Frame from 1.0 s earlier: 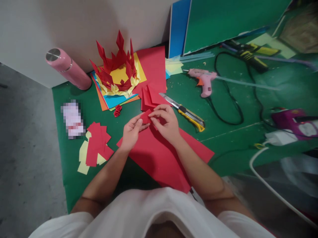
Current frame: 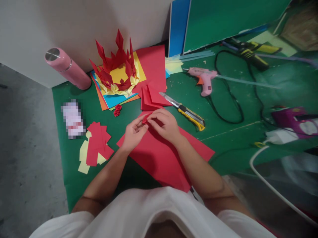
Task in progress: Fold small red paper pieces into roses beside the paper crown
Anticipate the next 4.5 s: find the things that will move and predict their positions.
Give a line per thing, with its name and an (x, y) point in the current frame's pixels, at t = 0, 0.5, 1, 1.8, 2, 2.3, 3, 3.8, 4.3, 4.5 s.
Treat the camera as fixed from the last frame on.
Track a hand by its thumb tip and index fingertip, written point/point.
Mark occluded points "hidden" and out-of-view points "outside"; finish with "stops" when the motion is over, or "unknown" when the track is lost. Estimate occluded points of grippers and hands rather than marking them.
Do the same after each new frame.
left hand: (149, 124)/(148, 115) (149, 122)/(149, 116) (147, 121)/(149, 118) (140, 116)/(138, 120) (140, 116)/(138, 118) (141, 116)/(138, 119) (141, 117)/(145, 114) (145, 120)/(148, 119) (145, 119)/(144, 120) (143, 118)/(141, 116)
right hand: (148, 120)/(147, 121) (148, 119)/(149, 121) (147, 118)/(150, 115) (147, 122)/(147, 123) (147, 122)/(144, 123) (144, 125)/(143, 124) (147, 122)/(145, 122) (148, 120)/(150, 123) (147, 120)/(150, 116) (146, 120)/(149, 119)

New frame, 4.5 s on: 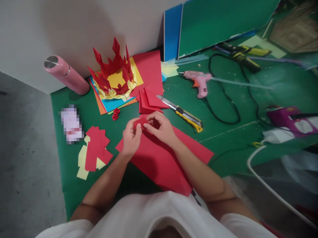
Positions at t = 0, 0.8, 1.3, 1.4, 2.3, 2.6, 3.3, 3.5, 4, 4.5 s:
left hand: (141, 122)/(140, 119) (141, 123)/(144, 123) (144, 125)/(139, 127) (144, 126)/(144, 126) (140, 120)/(140, 119) (139, 120)/(140, 119) (147, 124)/(143, 121) (146, 124)/(143, 122) (144, 122)/(142, 121) (142, 121)/(140, 120)
right hand: (144, 124)/(147, 122) (145, 125)/(145, 125) (147, 125)/(151, 128) (144, 128)/(148, 129) (143, 127)/(142, 123) (146, 124)/(145, 124) (148, 120)/(148, 122) stops

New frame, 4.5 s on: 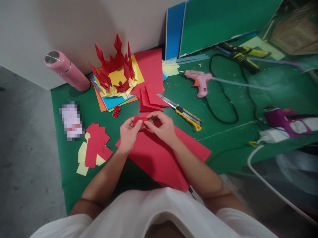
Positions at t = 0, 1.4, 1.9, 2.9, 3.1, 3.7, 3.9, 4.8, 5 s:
small folded red paper piece: (141, 122) (142, 122) (143, 120) (144, 120) (144, 121) (143, 122) (144, 123) (147, 120) (146, 118)
left hand: (143, 119)/(141, 118) (140, 119)/(141, 118) (142, 119)/(141, 114) (148, 126)/(144, 115) (147, 125)/(144, 120) (144, 126)/(145, 119) (147, 128)/(148, 120) (145, 122)/(147, 117) (143, 121)/(142, 112)
right hand: (144, 122)/(148, 120) (149, 122)/(143, 123) (145, 128)/(142, 127) (146, 122)/(146, 125) (147, 122)/(147, 125) (146, 123)/(146, 124) (147, 122)/(146, 121) (149, 118)/(151, 113) (147, 120)/(151, 108)

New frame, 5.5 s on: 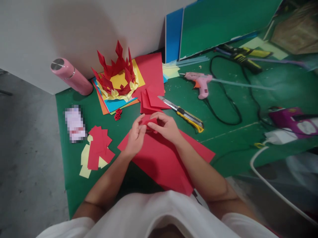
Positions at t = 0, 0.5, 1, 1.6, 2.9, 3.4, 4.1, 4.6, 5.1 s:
small folded red paper piece: (149, 121) (150, 123) (149, 125) (149, 125) (144, 123) (143, 123) (141, 126) stops
left hand: (146, 124)/(145, 116) (148, 123)/(146, 124) (149, 126)/(146, 127) (148, 124)/(145, 129) (145, 121)/(141, 118) (143, 121)/(141, 118) (139, 127)/(139, 123) (141, 128)/(140, 123) (143, 129)/(140, 124)
right hand: (147, 123)/(150, 123) (148, 121)/(151, 121) (148, 124)/(150, 124) (147, 126)/(149, 126) (147, 124)/(147, 126) (146, 127)/(145, 126) (144, 128)/(145, 129) (144, 127)/(146, 128) (143, 128)/(145, 122)

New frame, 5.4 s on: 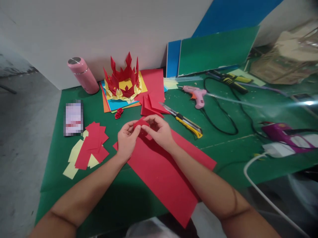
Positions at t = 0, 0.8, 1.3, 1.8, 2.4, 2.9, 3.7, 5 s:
small folded red paper piece: (142, 125) (139, 125) (140, 125) (141, 125) (142, 131) (146, 134) (144, 138) (144, 139)
left hand: (141, 124)/(138, 122) (142, 124)/(135, 121) (143, 126)/(133, 121) (143, 126)/(133, 127) (145, 131)/(139, 126) (146, 133)/(143, 130) (142, 136)/(140, 135) (146, 138)/(140, 135)
right hand: (141, 125)/(144, 122) (143, 125)/(144, 123) (146, 125)/(145, 126) (145, 127)/(146, 126) (140, 134)/(148, 132) (148, 144)/(151, 135) (148, 141)/(150, 137) (147, 139)/(149, 132)

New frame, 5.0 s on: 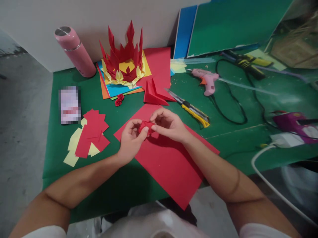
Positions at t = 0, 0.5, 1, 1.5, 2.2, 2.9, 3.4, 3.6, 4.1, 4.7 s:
small folded red paper piece: (148, 128) (148, 129) (147, 135) (147, 134) (147, 129) (145, 128) (142, 128) (142, 126) (143, 126) (145, 126)
left hand: (149, 127)/(142, 124) (150, 128)/(143, 124) (149, 125)/(143, 129) (150, 124)/(145, 126) (152, 129)/(146, 123) (149, 125)/(141, 122) (141, 125)/(136, 121) (143, 123)/(137, 119) (147, 124)/(142, 119) (143, 123)/(145, 123)
right hand: (151, 128)/(153, 121) (149, 126)/(152, 126) (148, 129)/(153, 130) (146, 130)/(152, 134) (149, 128)/(157, 132) (147, 128)/(151, 125) (145, 138)/(146, 128) (146, 137)/(145, 126) (149, 137)/(148, 131) (148, 127)/(147, 128)

